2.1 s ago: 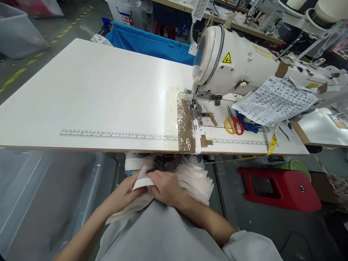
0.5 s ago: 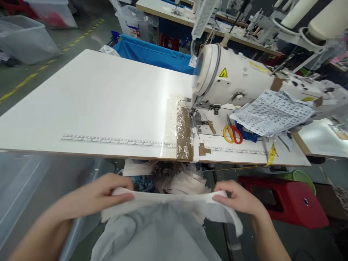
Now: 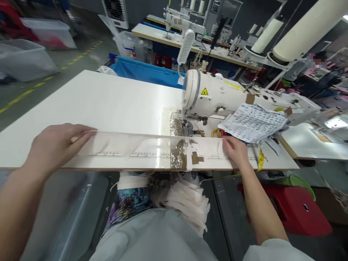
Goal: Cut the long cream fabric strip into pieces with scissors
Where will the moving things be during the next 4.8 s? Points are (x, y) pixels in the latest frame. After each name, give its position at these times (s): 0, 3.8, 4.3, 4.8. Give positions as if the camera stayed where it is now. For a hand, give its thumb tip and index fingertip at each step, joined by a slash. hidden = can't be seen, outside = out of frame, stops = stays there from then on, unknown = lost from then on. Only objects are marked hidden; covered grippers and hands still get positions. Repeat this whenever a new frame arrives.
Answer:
long cream fabric strip: (158, 149) (163, 155) (126, 181) hidden
right hand: (226, 141)/(222, 139) (207, 170)/(208, 158) (185, 195)/(183, 191) (189, 199)/(190, 203)

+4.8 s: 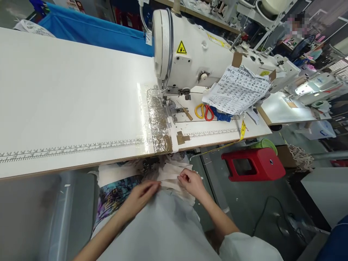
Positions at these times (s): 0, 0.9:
long cream fabric strip: (170, 183) (131, 155)
left hand: (159, 185)/(162, 186) (36, 176)/(48, 173)
right hand: (179, 177)/(181, 180) (216, 142)/(214, 143)

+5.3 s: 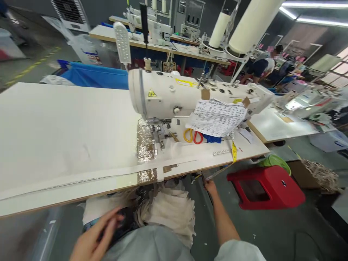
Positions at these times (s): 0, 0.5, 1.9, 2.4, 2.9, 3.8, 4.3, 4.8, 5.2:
yellow and white measuring tape: (220, 171) (220, 198) (160, 197) (163, 193) (164, 194) (168, 184) (174, 184) (184, 188) (188, 180)
left hand: (118, 224)/(125, 208) (175, 230)/(172, 235) (43, 182)/(63, 177) (55, 172)/(63, 177) (66, 194)/(73, 176) (68, 188)/(71, 176) (115, 185)/(116, 167) (120, 184)/(126, 168) (120, 183)/(126, 169)
right hand: (200, 176)/(201, 175) (209, 194)/(207, 202) (109, 167)/(113, 173) (114, 167)/(119, 173) (117, 168)/(122, 173) (123, 168)/(118, 171) (125, 167)/(122, 164) (140, 165)/(137, 166) (156, 163)/(153, 165)

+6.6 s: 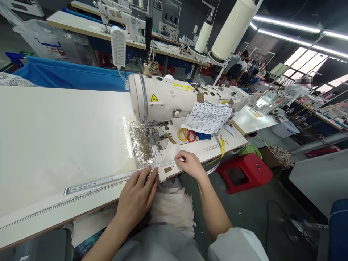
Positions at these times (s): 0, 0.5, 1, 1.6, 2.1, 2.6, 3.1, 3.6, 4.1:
yellow and white measuring tape: (173, 163) (172, 163) (172, 163) (171, 162) (184, 192) (206, 170) stops
long cream fabric strip: (111, 176) (111, 176) (111, 176) (111, 176) (111, 176) (107, 188) (97, 218) hidden hidden
left hand: (155, 182)/(158, 169) (155, 181)/(158, 169) (155, 182)/(158, 169) (156, 182)/(158, 169) (110, 198)/(105, 179) (73, 220)/(64, 196) outside/(16, 258) (122, 238)/(128, 226) (157, 208)/(158, 221)
right hand: (177, 160)/(176, 162) (178, 160)/(176, 162) (178, 160)/(176, 162) (178, 160)/(175, 161) (190, 174)/(188, 178) (174, 175)/(171, 164) (173, 191)/(165, 189) (168, 222)/(169, 219) (162, 211)/(158, 209)

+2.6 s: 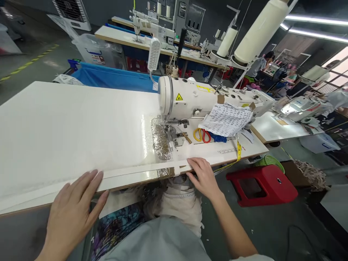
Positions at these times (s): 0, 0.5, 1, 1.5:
long cream fabric strip: (130, 173) (121, 196) hidden hidden
left hand: (107, 191)/(105, 171) (63, 217)/(67, 212) (139, 218)/(143, 210) (171, 197)/(171, 210)
right hand: (188, 172)/(186, 160) (186, 186)/(179, 184) (177, 217)/(179, 214) (176, 201)/(172, 199)

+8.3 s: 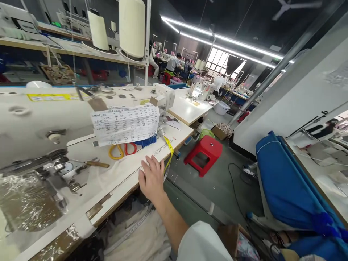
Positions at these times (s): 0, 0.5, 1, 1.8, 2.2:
yellow and white measuring tape: (170, 154) (170, 154) (170, 154) (136, 205) (120, 207)
long cream fabric strip: (76, 214) (26, 253) stops
right hand: (140, 171)/(140, 162) (144, 185)/(136, 181) (113, 249)/(114, 247) outside outside

